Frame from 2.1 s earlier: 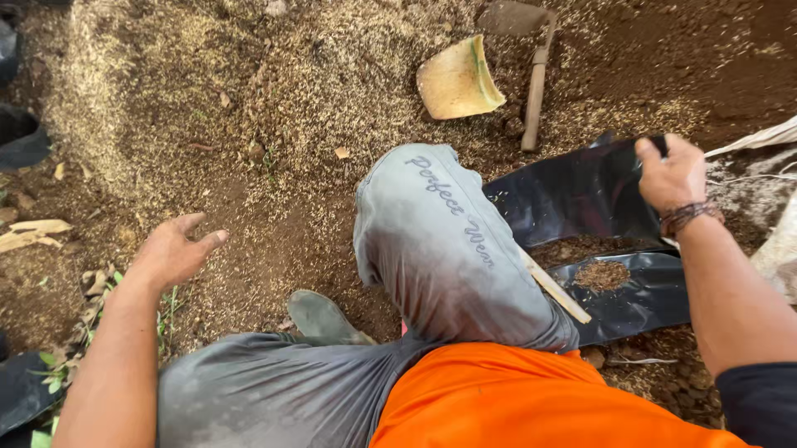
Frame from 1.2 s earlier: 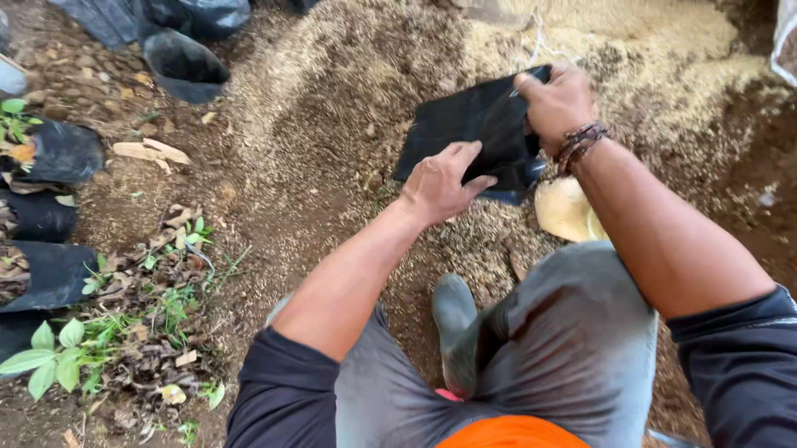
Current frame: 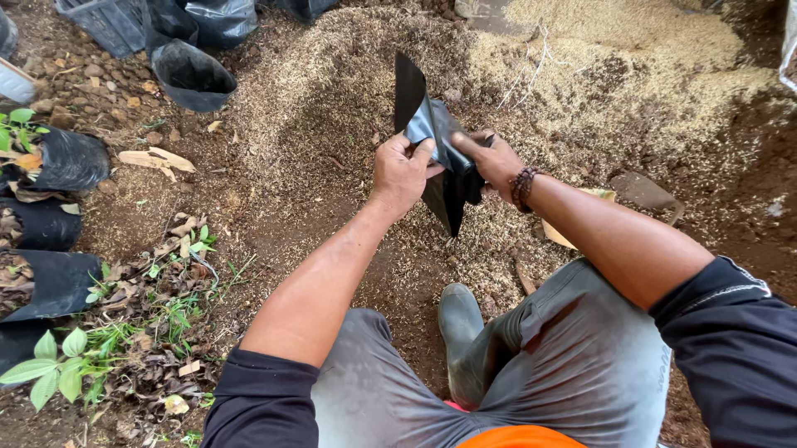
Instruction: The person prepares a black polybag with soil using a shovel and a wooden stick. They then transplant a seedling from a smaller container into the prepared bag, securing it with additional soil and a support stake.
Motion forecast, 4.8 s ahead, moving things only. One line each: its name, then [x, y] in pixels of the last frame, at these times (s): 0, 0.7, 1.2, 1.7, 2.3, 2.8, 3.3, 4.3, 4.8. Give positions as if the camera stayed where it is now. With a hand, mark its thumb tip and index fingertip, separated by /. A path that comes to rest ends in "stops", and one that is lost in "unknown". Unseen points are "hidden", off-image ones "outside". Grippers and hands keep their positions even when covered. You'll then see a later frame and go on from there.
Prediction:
black plastic polybag: [421, 118] [393, 135] [273, 149] [376, 208] [403, 160] [345, 172] [356, 210] [365, 203] [370, 196]
stack of flat black polybags: [456, 174] [581, 124] [659, 269] [732, 403] hidden hidden hidden hidden hidden
left hand: [432, 141]/[437, 145] [293, 148]/[305, 153] [292, 149]/[296, 163] [368, 166]/[362, 179] [397, 205]/[397, 202] [363, 173]/[355, 194] [348, 174]/[350, 192] [352, 165]/[355, 177] [349, 166]/[355, 177]
right hand: [456, 140]/[468, 142] [619, 108]/[622, 101] unknown

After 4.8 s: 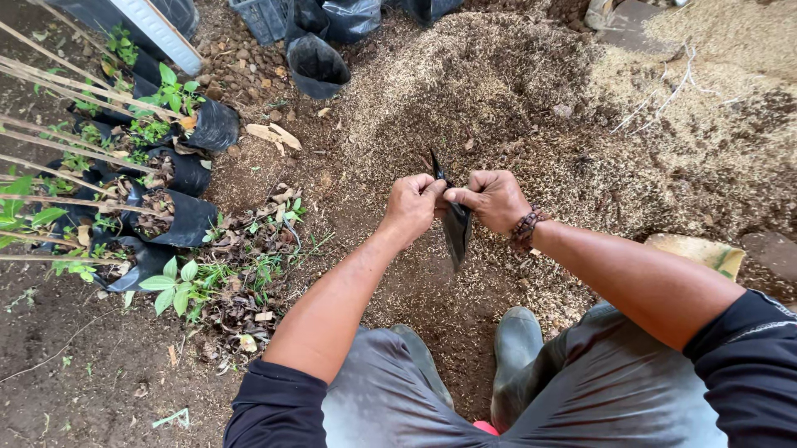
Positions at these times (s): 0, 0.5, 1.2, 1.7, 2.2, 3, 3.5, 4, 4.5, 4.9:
black plastic polybag: [453, 218] [454, 211] [472, 182] [459, 171] [427, 207] [480, 177] [430, 192] [450, 220] [473, 215] [471, 225]
left hand: [441, 183]/[444, 196] [438, 198]/[430, 203] [405, 204]/[409, 197] [422, 176]/[397, 165] [392, 171]/[386, 178] [462, 191]/[441, 187] [387, 170]/[391, 170] [431, 178]/[399, 172] [435, 182]/[423, 194] [424, 177]/[410, 190]
right hand: [450, 193]/[477, 203] [471, 199]/[465, 179] [539, 155]/[537, 157] [500, 149]/[515, 160] [503, 240]/[490, 196] [479, 171]/[492, 182] [507, 163]/[500, 140] [466, 186]/[475, 185] [495, 157]/[510, 176] [475, 175]/[498, 189]

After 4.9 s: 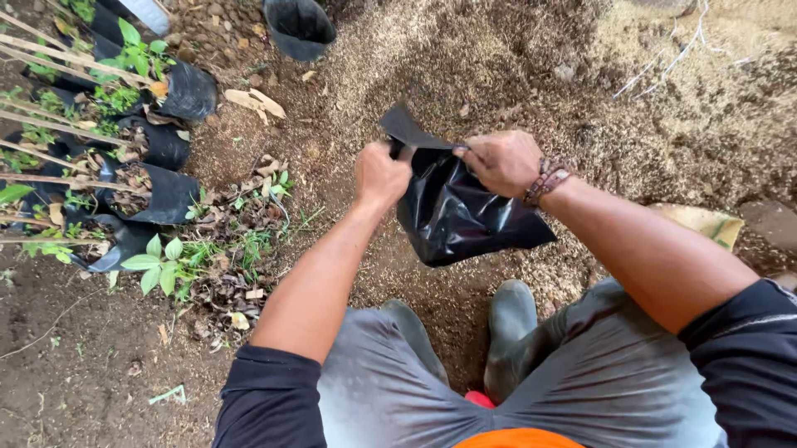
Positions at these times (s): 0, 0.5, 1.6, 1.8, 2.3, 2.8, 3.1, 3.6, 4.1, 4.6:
black plastic polybag: [461, 199] [463, 164] [557, 153] [552, 162] [540, 185] [522, 197] [500, 214] [494, 168] [496, 216] [489, 222]
left hand: [410, 150]/[396, 165] [420, 163]/[414, 181] [472, 170]/[461, 200] [457, 148]/[418, 125] [432, 154]/[435, 150] [436, 154]/[439, 147] [436, 165]/[434, 161] [404, 155]/[416, 143] [429, 147]/[420, 164] [421, 157]/[416, 155]
right hand: [464, 146]/[487, 160] [484, 110]/[505, 136] unknown

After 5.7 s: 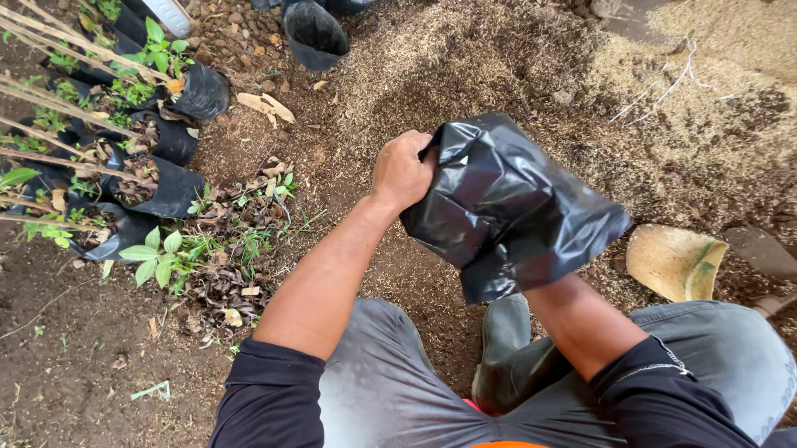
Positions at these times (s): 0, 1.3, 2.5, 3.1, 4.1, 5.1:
black plastic polybag: [511, 205] [506, 197] [461, 258] [460, 222] [456, 256] [460, 251]
curved yellowish scoop: [675, 261] [675, 261] [675, 261] [675, 261] [748, 346] [725, 312]
left hand: [441, 147]/[441, 147] [425, 159]/[427, 170] [435, 240]/[433, 233] [416, 202]/[415, 206] [415, 252]/[413, 258] [413, 246]/[414, 252]

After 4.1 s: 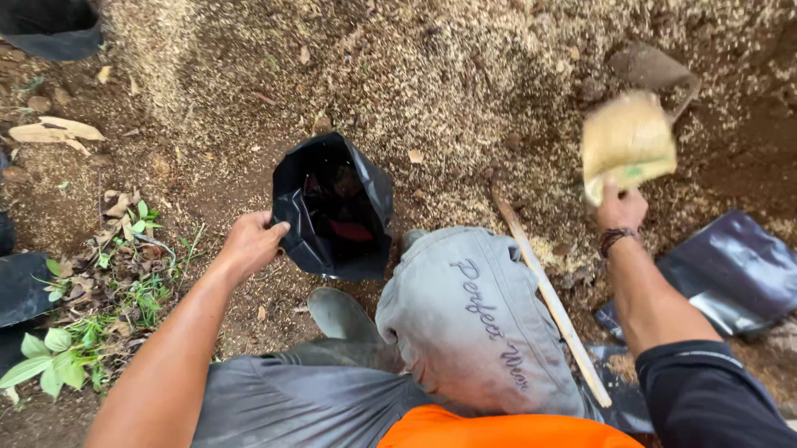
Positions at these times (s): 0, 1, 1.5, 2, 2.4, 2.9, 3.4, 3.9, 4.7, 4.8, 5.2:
black plastic polybag: [334, 205] [329, 202] [331, 204] [343, 207] [327, 207] [331, 184] [314, 192] [315, 198] [324, 185] stops
curved yellowish scoop: [628, 143] [586, 122] [624, 213] [514, 191] [551, 264] [483, 138] [476, 126] [359, 166] [650, 131] [606, 132] [596, 207]
left hand: [286, 227]/[292, 232] [274, 225]/[282, 229] [280, 225]/[289, 231] [290, 223]/[297, 225] [285, 219]/[291, 226] [285, 206]/[292, 212] [278, 202]/[277, 211] [284, 201]/[285, 205] [285, 216]/[278, 222] [288, 215]/[282, 221] [293, 220]/[290, 222]
right hand: [607, 179]/[614, 176] [600, 148]/[597, 166] [636, 237]/[683, 202] [523, 207]/[570, 206] [555, 294]/[596, 278] [470, 147]/[479, 151] [488, 166]/[493, 164] [402, 181]/[396, 120] [627, 165]/[675, 116] [606, 166]/[657, 120] [588, 227]/[638, 217]

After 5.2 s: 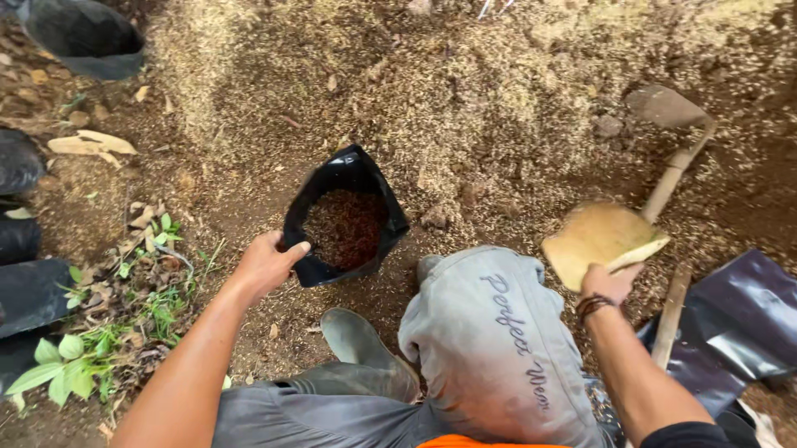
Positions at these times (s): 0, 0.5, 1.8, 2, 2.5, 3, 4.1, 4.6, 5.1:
black plastic polybag: [342, 218] [344, 217] [336, 221] [341, 223] [322, 225] stops
curved yellowish scoop: [600, 245] [496, 151] [327, 183] [349, 170] [484, 145] [484, 145] [484, 145] [484, 145] [509, 126]
left hand: [307, 246]/[302, 247] [306, 250]/[305, 248] [291, 225]/[292, 235] [289, 229]/[288, 237] [328, 237]/[307, 212] [454, 214]/[446, 219] [439, 181]/[409, 167] [431, 200]/[420, 196] [446, 207]/[435, 201]
right hand: [592, 264]/[642, 258] [493, 162]/[516, 164] [369, 198]/[348, 146] [391, 173]/[375, 129] [474, 207]/[484, 194] [457, 181]/[458, 172] [415, 211]/[417, 198] [447, 194]/[458, 191] [504, 162]/[529, 166]

